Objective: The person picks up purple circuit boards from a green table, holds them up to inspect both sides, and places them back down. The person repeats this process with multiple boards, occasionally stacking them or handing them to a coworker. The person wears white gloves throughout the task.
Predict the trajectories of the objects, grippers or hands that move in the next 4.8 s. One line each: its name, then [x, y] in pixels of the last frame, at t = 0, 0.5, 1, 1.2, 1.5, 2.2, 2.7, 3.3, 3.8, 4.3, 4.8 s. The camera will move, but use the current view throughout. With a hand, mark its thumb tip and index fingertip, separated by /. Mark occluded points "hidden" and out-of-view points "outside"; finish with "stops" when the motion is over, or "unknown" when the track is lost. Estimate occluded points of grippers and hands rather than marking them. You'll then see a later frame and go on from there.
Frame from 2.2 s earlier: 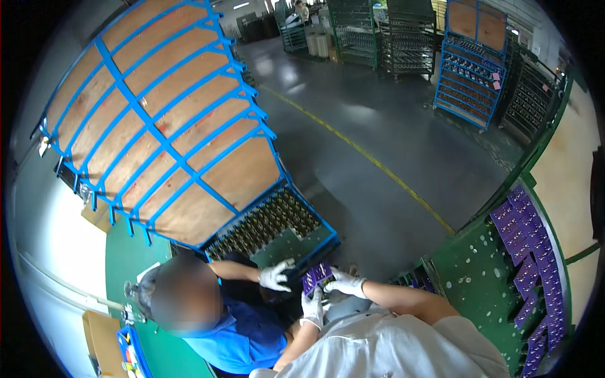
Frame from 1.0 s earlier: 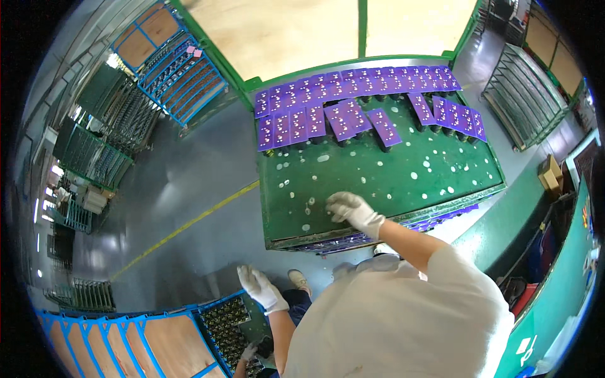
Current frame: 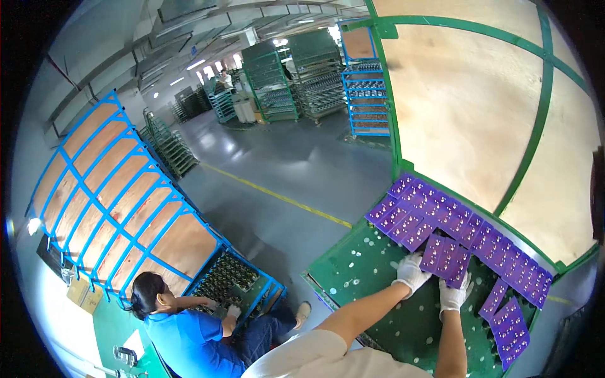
bunch of three purple circuit boards: [445, 260] [439, 288] [399, 307] [366, 301] [322, 296] [264, 282] [244, 280] [229, 284] [224, 285] [228, 286] [233, 300]
left hand: [430, 269]/[423, 252] [423, 299]/[422, 275] [387, 314]/[392, 281] [349, 311]/[351, 274] [291, 285]/[311, 274] [242, 295]/[247, 267] [225, 288]/[235, 266] [220, 291]/[228, 275] [227, 298]/[225, 283] [245, 306]/[243, 300] [249, 317]/[244, 313]
right hand: [441, 280]/[461, 269] [431, 307]/[449, 296] unknown

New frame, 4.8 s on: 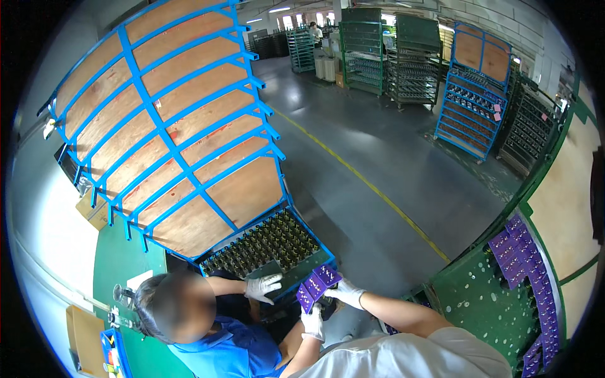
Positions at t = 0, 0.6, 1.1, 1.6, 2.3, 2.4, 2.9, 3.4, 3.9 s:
bunch of three purple circuit boards: [317, 286] [295, 290] hidden hidden hidden hidden hidden hidden hidden
left hand: [318, 305]/[312, 298] [294, 300]/[294, 296] [291, 282]/[291, 282] [402, 268]/[420, 271] [477, 297]/[476, 291] [458, 284]/[456, 275] [477, 255]/[473, 240] [477, 265]/[477, 255] [488, 275]/[488, 266]
right hand: [322, 292]/[324, 276] [296, 292]/[306, 283] [306, 292]/[303, 294] [386, 290]/[380, 285] [467, 327]/[466, 315] [477, 324]/[477, 315] [493, 286]/[510, 289] [491, 285]/[511, 288] [498, 286]/[508, 282]

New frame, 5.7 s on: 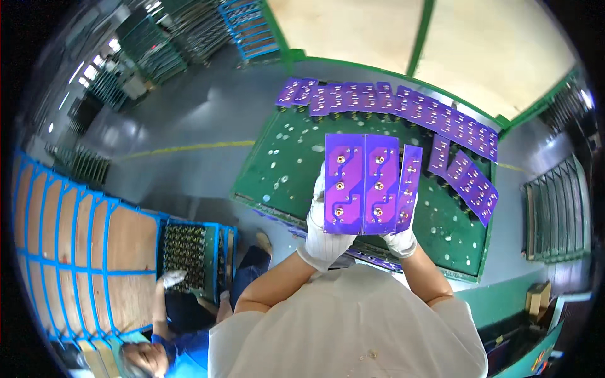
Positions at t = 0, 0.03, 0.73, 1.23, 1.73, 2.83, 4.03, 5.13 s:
bunch of three purple circuit boards: [372, 185] [366, 186] [217, 205] [155, 221] [121, 234] [164, 263] hidden hidden
purple circuit board: [439, 155] [439, 155] [439, 155] [439, 155] [439, 155] [439, 155] [439, 155] [428, 166]
left hand: [329, 186]/[347, 166] [321, 187]/[338, 166] [229, 228]/[229, 199] [207, 241]/[189, 230] [168, 256]/[164, 241] [194, 279]/[191, 275] [190, 237]/[178, 232] [334, 211]/[327, 199]
right hand: [376, 221]/[395, 187] [372, 221]/[386, 185] [306, 195]/[280, 182] [215, 221]/[211, 192] [181, 251]/[169, 214] [189, 274]/[189, 269] [273, 225]/[275, 215] [416, 181]/[421, 177]

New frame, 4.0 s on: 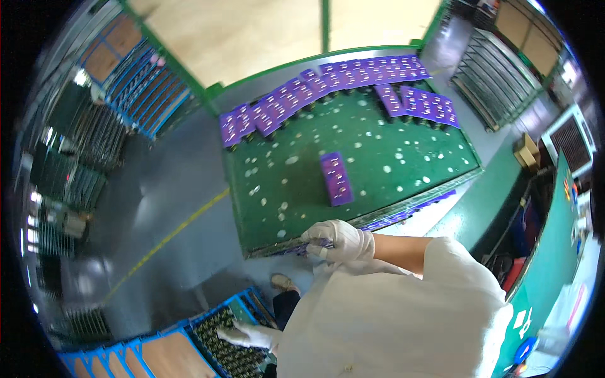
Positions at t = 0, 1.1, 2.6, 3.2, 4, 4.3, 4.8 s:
purple circuit board: [336, 178] [332, 181] [260, 264] [258, 264] [226, 334] [238, 338] [242, 340]
purple circuit board: [389, 100] [387, 116] [289, 218] [275, 231] [238, 277] [244, 279] [247, 280]
left hand: [236, 322]/[221, 327] [341, 203]/[326, 199] [296, 246]/[261, 242] [294, 251]/[258, 252] [230, 323]/[216, 301] [238, 329]/[226, 308] [241, 330]/[229, 312]
right hand: [311, 250]/[306, 241] [384, 133]/[385, 128] [281, 207]/[266, 220] [268, 222]/[256, 232] [227, 260]/[217, 275] [233, 261]/[226, 275] [236, 265]/[230, 279]

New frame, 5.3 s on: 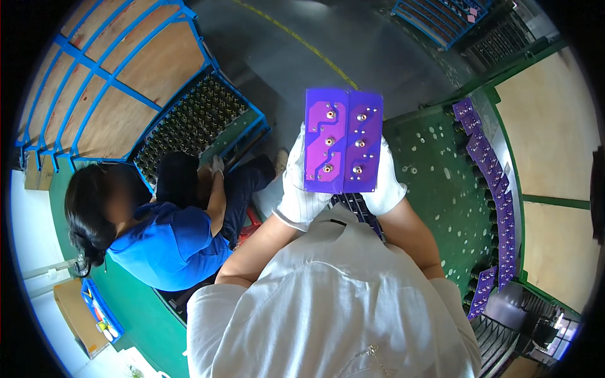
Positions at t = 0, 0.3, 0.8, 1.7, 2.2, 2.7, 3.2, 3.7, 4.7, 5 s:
purple circuit board: [326, 141] [300, 128] [300, 154] [263, 157] [253, 151] [249, 138] [232, 132] [227, 136] [161, 136] hidden
purple circuit board: [364, 143] [358, 143] [336, 153] [293, 142] [280, 137] [276, 130] [252, 121] [239, 126] [169, 131] hidden
left hand: [301, 141]/[318, 121] [301, 150]/[295, 125] [287, 129]/[298, 114] [241, 136]/[280, 119] [234, 136]/[262, 116] [256, 129]/[259, 113] [225, 129]/[233, 115] [214, 135]/[223, 126] [173, 130]/[161, 128] [150, 97]/[163, 87]
right hand: [367, 128]/[348, 120] [363, 124]/[335, 125] [336, 135]/[310, 136] [301, 127]/[282, 131] [287, 119]/[283, 114] [287, 122]/[286, 103] [328, 116]/[323, 108] [379, 150]/[394, 133] [362, 155]/[379, 137] [353, 161]/[366, 143]

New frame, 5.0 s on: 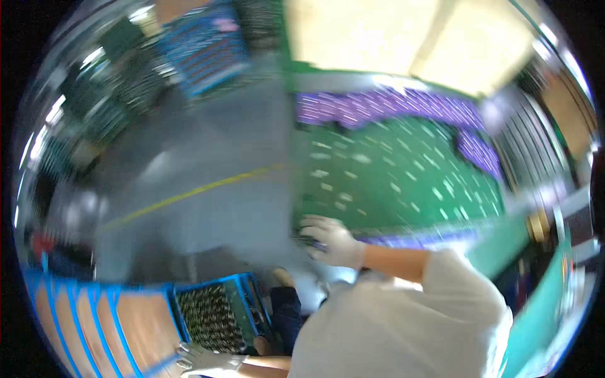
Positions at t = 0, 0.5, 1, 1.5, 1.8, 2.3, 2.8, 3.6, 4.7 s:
bunch of purple circuit boards: [476, 151] [476, 151] [476, 151] [462, 156] [421, 182] [412, 185] stops
purple circuit board: hidden [494, 164] [494, 164] [486, 160] [453, 172] [448, 166] [446, 173] [417, 157] [404, 257]
purple circuit board: hidden [304, 110] [304, 110] [304, 110] [304, 110] [304, 110] [304, 110] [309, 112] [401, 288]
left hand: [186, 370]/[179, 353] [415, 232]/[400, 183] [443, 170]/[429, 150] [440, 174]/[435, 158] [394, 211]/[382, 193] [384, 218]/[359, 206] [346, 210]/[333, 195] [314, 123]/[300, 119] [376, 270]/[370, 247]
right hand: [312, 253]/[303, 234] [394, 261]/[361, 241] [473, 198]/[479, 192] [465, 177]/[474, 167] [436, 199]/[442, 173] [435, 194]/[431, 167] [443, 190]/[430, 172] [430, 191]/[421, 152] [404, 267]/[382, 255]

